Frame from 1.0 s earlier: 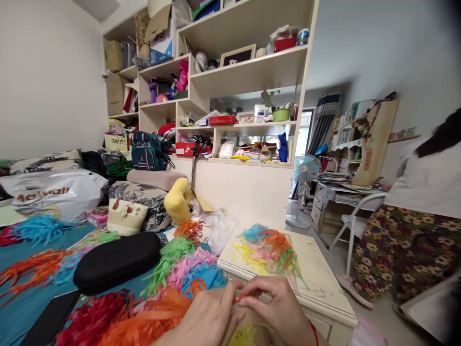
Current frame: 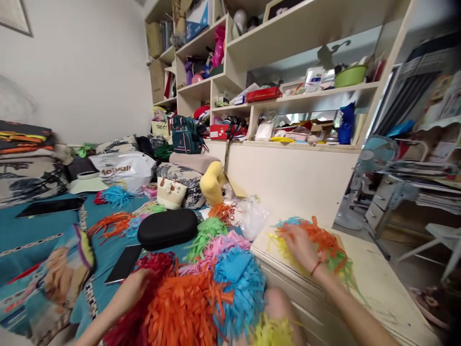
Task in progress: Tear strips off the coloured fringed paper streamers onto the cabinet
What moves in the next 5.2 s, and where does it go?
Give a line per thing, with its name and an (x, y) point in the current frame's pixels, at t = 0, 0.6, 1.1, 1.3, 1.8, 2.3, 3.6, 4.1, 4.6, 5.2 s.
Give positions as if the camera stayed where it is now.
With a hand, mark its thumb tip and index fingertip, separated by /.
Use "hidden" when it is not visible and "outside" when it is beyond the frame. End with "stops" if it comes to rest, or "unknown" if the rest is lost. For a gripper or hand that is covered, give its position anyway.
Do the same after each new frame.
orange fringed paper strip: (286, 264) (312, 238) stops
stack of red fringed paper: (146, 286) (151, 286) (136, 288) (158, 289) (168, 291) (186, 296) (196, 312) (201, 314) (208, 310) (203, 319)
left hand: (155, 274)/(161, 276) (159, 307)/(163, 289) (127, 270)/(133, 266) (140, 260)/(157, 252) (142, 270)/(177, 271) (167, 286)/(179, 237) outside/(193, 270) outside/(201, 269) (192, 334)/(209, 267) (213, 320)/(220, 264)

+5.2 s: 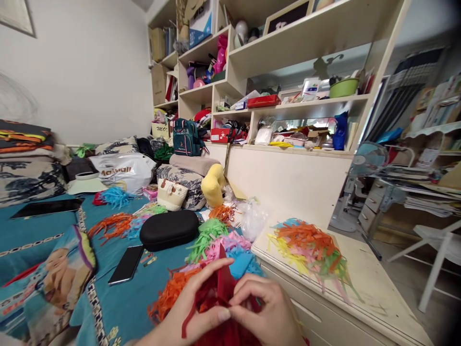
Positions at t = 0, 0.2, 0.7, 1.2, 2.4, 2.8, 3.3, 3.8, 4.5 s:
stack of red fringed paper: (220, 308) (220, 309) (220, 305) (219, 308) (164, 288) hidden hidden hidden hidden
red fringed paper sheet: hidden hidden hidden hidden (302, 273) (360, 331) outside outside outside
left hand: (228, 308)/(230, 260) (224, 301)/(231, 264) (220, 296)/(228, 260) (209, 282)/(224, 256) (169, 263)/(163, 253) (353, 328)/(326, 311) outside outside outside
right hand: (226, 306)/(226, 312) (218, 311)/(231, 317) (224, 292)/(225, 305) (237, 277)/(225, 272) (323, 251)/(314, 253) (387, 322)/(356, 282) outside outside outside

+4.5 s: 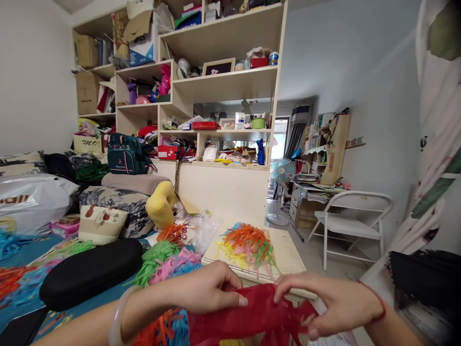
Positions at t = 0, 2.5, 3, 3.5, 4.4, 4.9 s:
red fringed paper sheet: (252, 315) (232, 334) (238, 339) (239, 344) outside (246, 328)
left hand: (251, 305)/(228, 310) outside/(248, 311) (222, 334)/(233, 341) outside outside (231, 323)/(237, 332)

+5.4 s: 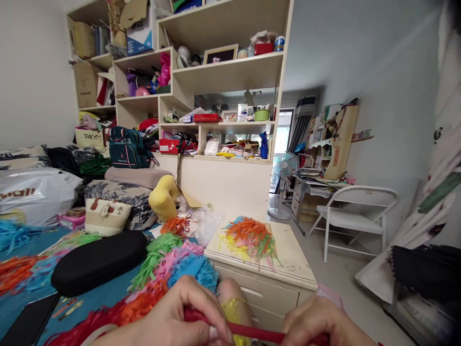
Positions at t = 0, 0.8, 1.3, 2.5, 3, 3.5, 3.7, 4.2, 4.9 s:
red fringed paper sheet: (254, 333) (243, 334) (243, 312) hidden hidden (192, 287) (173, 317) (138, 329) outside
stack of yellow fringed paper: (234, 315) (234, 315) (234, 315) (234, 315) (234, 315) (234, 315) outside outside outside
left hand: (228, 328)/(235, 339) (237, 340)/(254, 333) (245, 322)/(244, 315) unknown
right hand: outside (254, 345)/outside (248, 308)/(254, 334) unknown

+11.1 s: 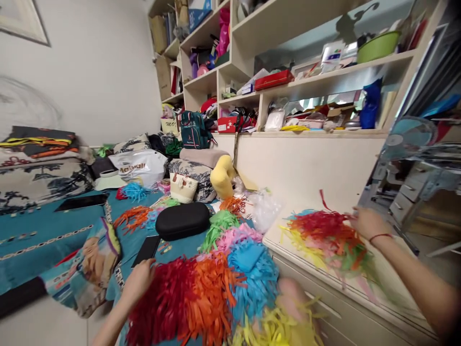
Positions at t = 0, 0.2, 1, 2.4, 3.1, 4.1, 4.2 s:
stack of red fringed paper: (160, 300) (168, 297) (183, 295) (187, 298) (192, 304) (189, 293) (183, 299)
red fringed paper sheet: hidden hidden hidden hidden hidden (269, 247) (288, 260)
left hand: (158, 263)/(159, 262) (170, 256)/(167, 262) (156, 301)/(159, 272) (175, 268)/(184, 270) (184, 285)/(190, 278) (177, 257)/(172, 252) (204, 252)/(196, 235)
right hand: (332, 208)/(328, 215) (273, 245)/(268, 240) (192, 264)/(186, 265) (204, 258)/(199, 263) (201, 277)/(189, 264) (288, 230)/(285, 232) (302, 244)/(295, 242)

